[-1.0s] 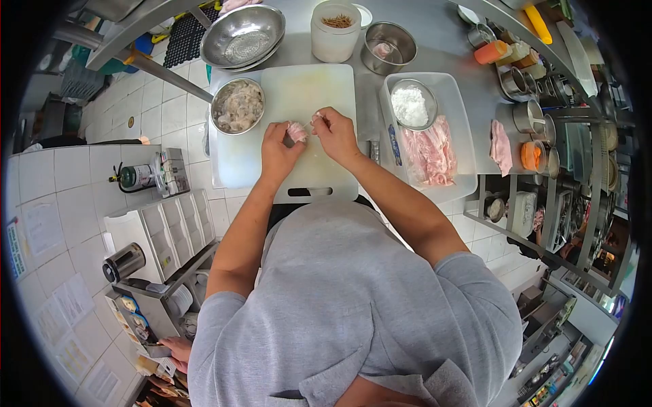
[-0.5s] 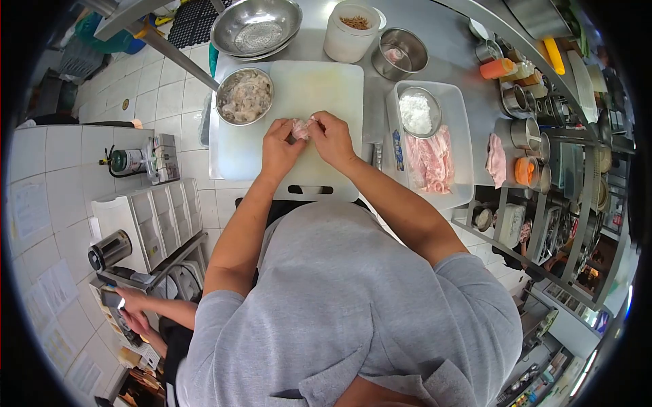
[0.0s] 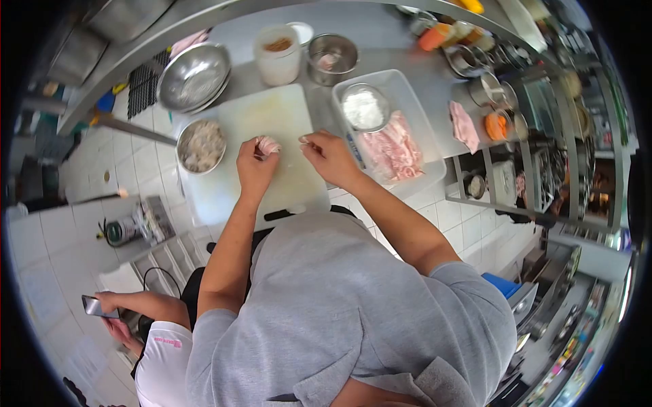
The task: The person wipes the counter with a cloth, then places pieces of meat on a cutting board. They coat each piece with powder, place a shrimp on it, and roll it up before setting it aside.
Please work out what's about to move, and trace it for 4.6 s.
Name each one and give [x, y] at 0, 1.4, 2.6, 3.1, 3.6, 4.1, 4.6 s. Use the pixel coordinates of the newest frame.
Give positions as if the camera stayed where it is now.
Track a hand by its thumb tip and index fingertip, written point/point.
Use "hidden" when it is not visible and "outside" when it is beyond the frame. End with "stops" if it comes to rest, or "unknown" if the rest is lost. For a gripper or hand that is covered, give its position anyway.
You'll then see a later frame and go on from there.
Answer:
rolled pink meat ball: [268, 146] [338, 56] stops
thin strip of pork belly: hidden hidden [380, 145] [297, 163] [253, 166] [270, 152] [273, 149]
left hand: [275, 150]/[266, 139] [308, 151]/[308, 145] [370, 136]/[371, 128] [290, 186]/[295, 176] [251, 157]/[256, 153] [266, 129]/[270, 123] [266, 151]/[275, 142]
right hand: [303, 151]/[303, 143] [396, 142]/[398, 138] [388, 153]/[382, 143] [274, 134]/[269, 147] [262, 164]/[275, 172] [282, 166]/[288, 167] [285, 171]/[293, 167]

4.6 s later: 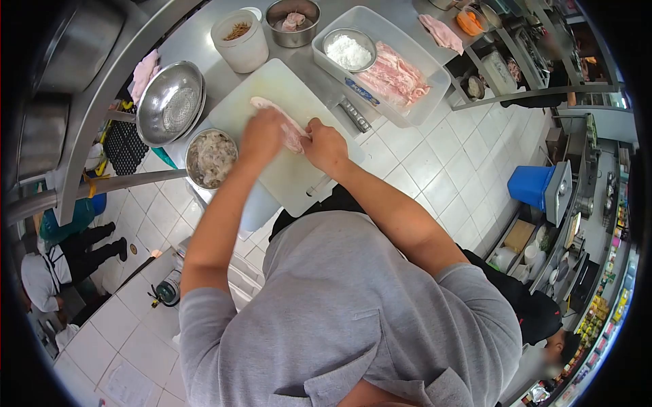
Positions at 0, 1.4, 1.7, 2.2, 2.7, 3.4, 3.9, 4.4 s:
thin strip of pork belly: hidden hidden hidden [394, 63] [402, 61] [402, 53] [314, 126] [294, 137]
left hand: [277, 130]/[282, 118] [325, 146]/[315, 142] [375, 103]/[368, 98] [394, 70]/[386, 69] [389, 56]/[388, 49] [386, 28]/[388, 15] [292, 137]/[295, 126] [274, 115]/[278, 109]
right hand: [306, 139]/[312, 132] [389, 70]/[387, 64] [389, 73]/[388, 68] [398, 80]/[398, 74] [414, 55]/[413, 52] [410, 36]/[392, 28] [333, 119]/[343, 113] [314, 153]/[321, 150]

